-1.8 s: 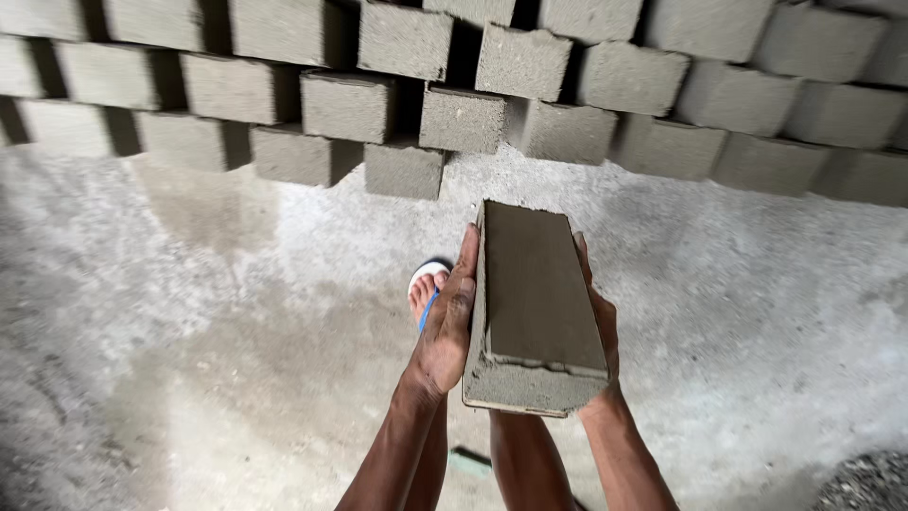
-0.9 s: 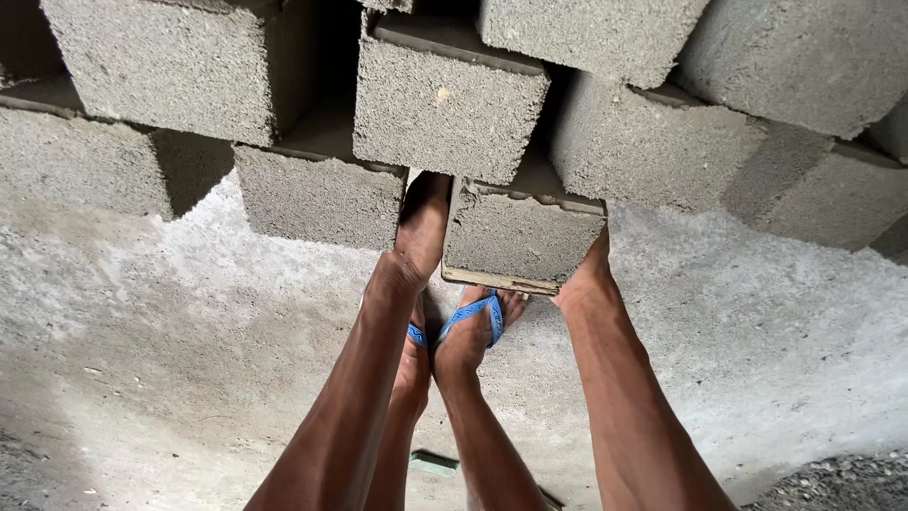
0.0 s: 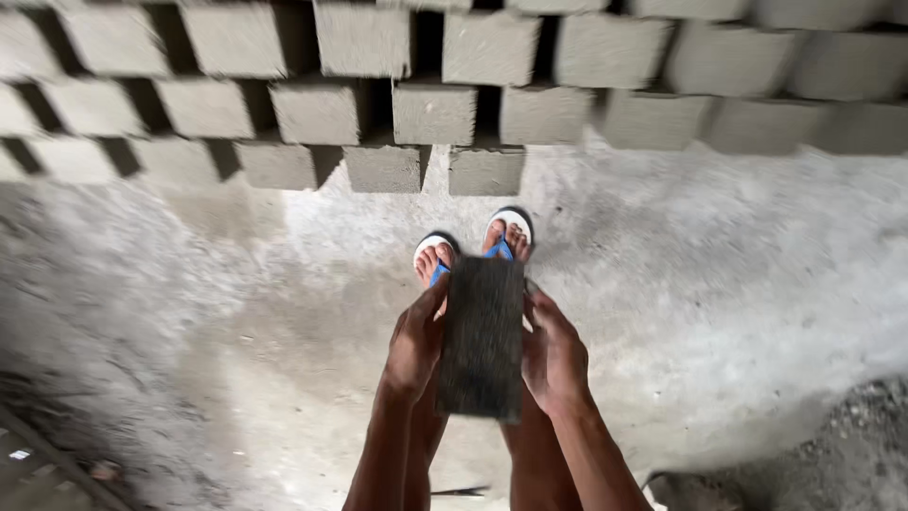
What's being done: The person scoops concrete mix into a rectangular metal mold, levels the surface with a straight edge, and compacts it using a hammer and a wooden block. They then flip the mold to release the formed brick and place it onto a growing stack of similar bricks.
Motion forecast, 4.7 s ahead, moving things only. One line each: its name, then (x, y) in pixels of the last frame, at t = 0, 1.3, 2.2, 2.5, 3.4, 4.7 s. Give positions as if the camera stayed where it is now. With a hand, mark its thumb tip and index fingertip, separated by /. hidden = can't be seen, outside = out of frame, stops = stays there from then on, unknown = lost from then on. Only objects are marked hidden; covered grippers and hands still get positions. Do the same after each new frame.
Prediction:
black rectangular base plate: (482, 338) outside outside outside outside outside
left hand: (442, 306)/(453, 271) outside outside outside outside outside
right hand: (537, 313)/(523, 290) outside outside outside outside outside

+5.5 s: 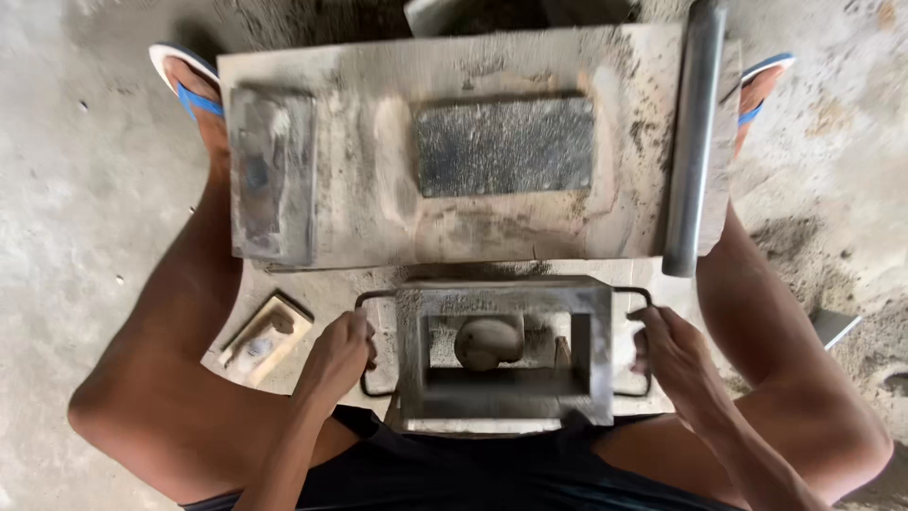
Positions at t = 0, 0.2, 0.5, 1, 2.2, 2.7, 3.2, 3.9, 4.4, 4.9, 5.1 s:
rectangular metal mold with handles: (504, 351) (512, 309) (511, 150) (501, 144) stops
pale flat scraper plate: (437, 14) (437, 14) (437, 14) (437, 14) outside outside outside outside outside (529, 18) outside
gray flat scraper plate: (582, 10) (582, 10) (582, 10) (582, 10) outside outside outside outside outside (569, 225) (490, 204)
left hand: (360, 315)/(372, 340) (326, 269)/(343, 306) (305, 121)/(336, 147) outside outside (401, 12)/(396, 14) outside outside outside (455, 40)/(481, 26) outside
right hand: (648, 311)/(627, 321) (700, 271)/(675, 298) (721, 103)/(690, 139) outside outside outside outside outside outside (661, 200)/(613, 205) (548, 200)/(513, 197)

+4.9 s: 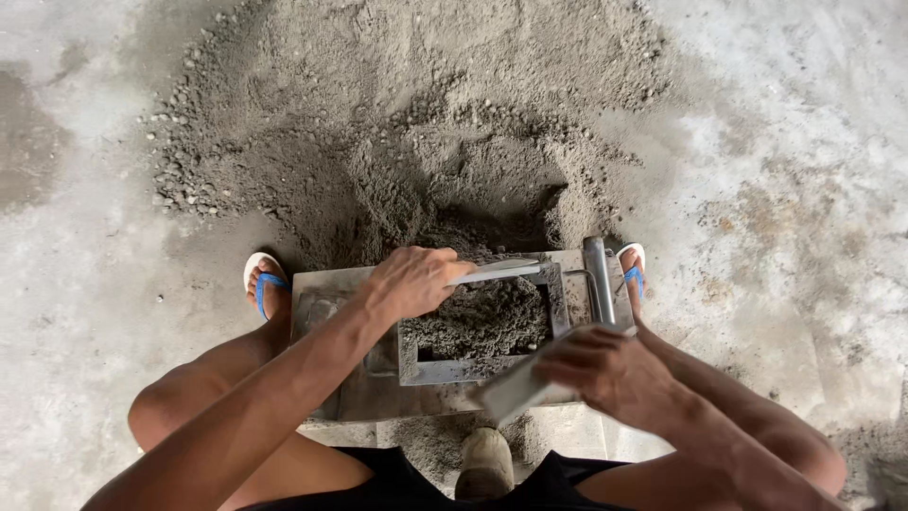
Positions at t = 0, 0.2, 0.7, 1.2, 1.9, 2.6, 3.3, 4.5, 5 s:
pale flat scraper plate: (490, 273) (478, 244) (443, 224) (448, 249) (490, 292) (401, 210) (443, 268) (426, 272) (476, 282)
gray flat scraper plate: (522, 383) (477, 373) (574, 213) (503, 293) (481, 337) (448, 239) (491, 305) (498, 289) (513, 415)
left hand: (452, 284)/(465, 275) (444, 264)/(450, 261) (419, 256)/(419, 250) (427, 309)/(422, 292) (445, 304)/(470, 282) (399, 256)/(392, 242) (425, 335)/(422, 301) (429, 341)/(418, 309) (441, 312)/(458, 287)
right hand: (565, 367)/(542, 371) (507, 370)/(489, 368) (595, 236)/(589, 252) (559, 299)/(519, 291) (526, 329)/(517, 330) (465, 238)/(456, 228) (541, 310)/(512, 305) (544, 318)/(527, 314) (562, 373)/(542, 383)

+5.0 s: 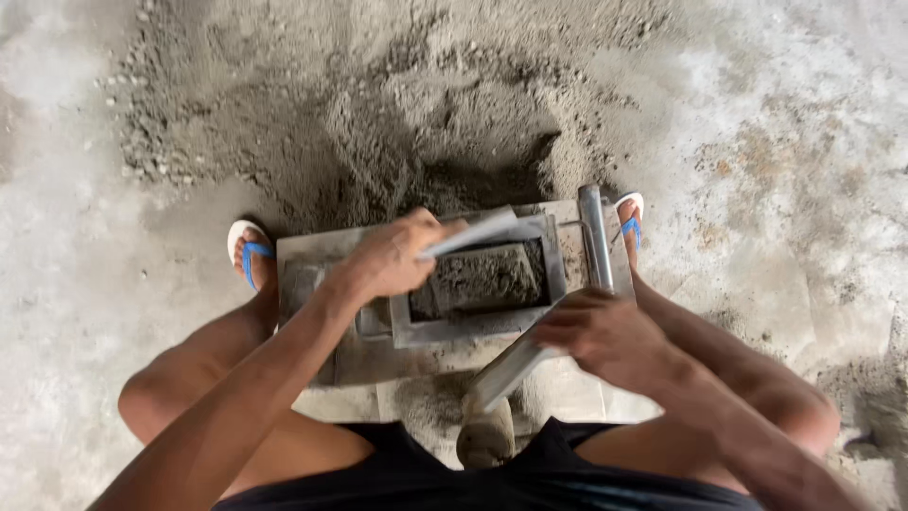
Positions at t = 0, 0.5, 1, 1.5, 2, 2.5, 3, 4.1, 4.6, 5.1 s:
pale flat scraper plate: (465, 234) (337, 288) (406, 110) (441, 163) (442, 180) (444, 197) stops
gray flat scraper plate: (511, 369) (622, 295) (512, 105) (492, 171) (515, 176) stops
wooden press block with handle: hidden hidden (294, 452) (294, 452) (294, 452) (294, 452) (299, 449) (503, 282) (500, 284) (496, 289)
steel pipe: (597, 263) (597, 263) (597, 263) (597, 263) (597, 263) (597, 263) (597, 263) (597, 263) (650, 278) (639, 384)
left hand: (431, 269)/(448, 241) (339, 325)/(333, 310) (390, 126)/(388, 109) (423, 169)/(429, 173) (344, 196)/(331, 176) (258, 437)/(225, 437) (311, 443)/(299, 435) (551, 307)/(526, 264) (569, 313)/(540, 265) (543, 323)/(522, 254)
right hand: (560, 324)/(539, 336) (638, 304)/(643, 327) (529, 118)/(535, 107) (499, 160)/(495, 141) (372, 176)/(376, 184) (191, 472)/(188, 459) (241, 483)/(239, 469) (615, 264)/(620, 254) (611, 267)/(624, 270) (573, 304)/(561, 301)

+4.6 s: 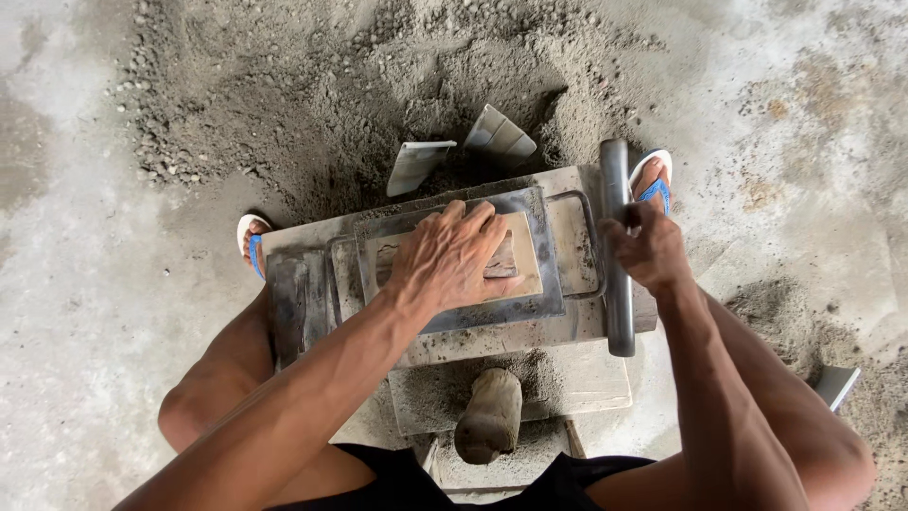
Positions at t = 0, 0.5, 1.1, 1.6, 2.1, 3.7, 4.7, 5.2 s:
wooden press block with handle: (461, 263) (455, 269) (457, 260) (454, 260) (455, 259) (451, 280) (461, 259) (458, 257)
steel pipe: (617, 247) (545, 300) (531, 341) (512, 303) (522, 340) (497, 327) (477, 342) (500, 308)
left hand: (524, 296)/(493, 239) (493, 309)/(466, 227) (412, 335)/(396, 248) (409, 333)/(396, 249) (411, 335)/(396, 252) (411, 333)/(394, 258) stops
right hand: (598, 234)/(616, 236) (499, 289)/(500, 283) (462, 311)/(468, 329) (468, 312)/(474, 311) (468, 311)/(459, 327) (465, 328)/(449, 312) (442, 318)/(433, 353) (466, 315)/(472, 333)

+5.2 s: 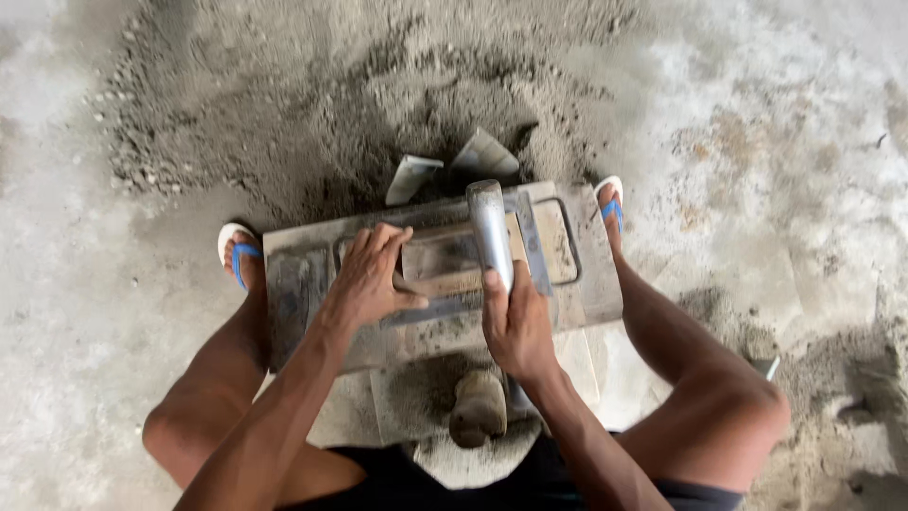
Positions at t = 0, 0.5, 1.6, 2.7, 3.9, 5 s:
wooden press block with handle: (457, 255) (466, 260) (102, 409) hidden hidden hidden
steel pipe: (501, 291) (576, 295) (547, 238) stops
blue-gray flat scoop plate: (766, 368) (766, 368) hidden hidden (800, 406) outside
left hand: (426, 310)/(409, 243) (474, 295)/(465, 243) (145, 429)/(95, 398) (463, 264)/(463, 223) (834, 388)/(806, 369) (828, 310)/(817, 292)
right hand: (487, 279)/(485, 303) (559, 247)/(563, 281) (120, 392)/(128, 378) (487, 248)/(498, 212) (772, 428)/(765, 427) (847, 403)/(860, 420)

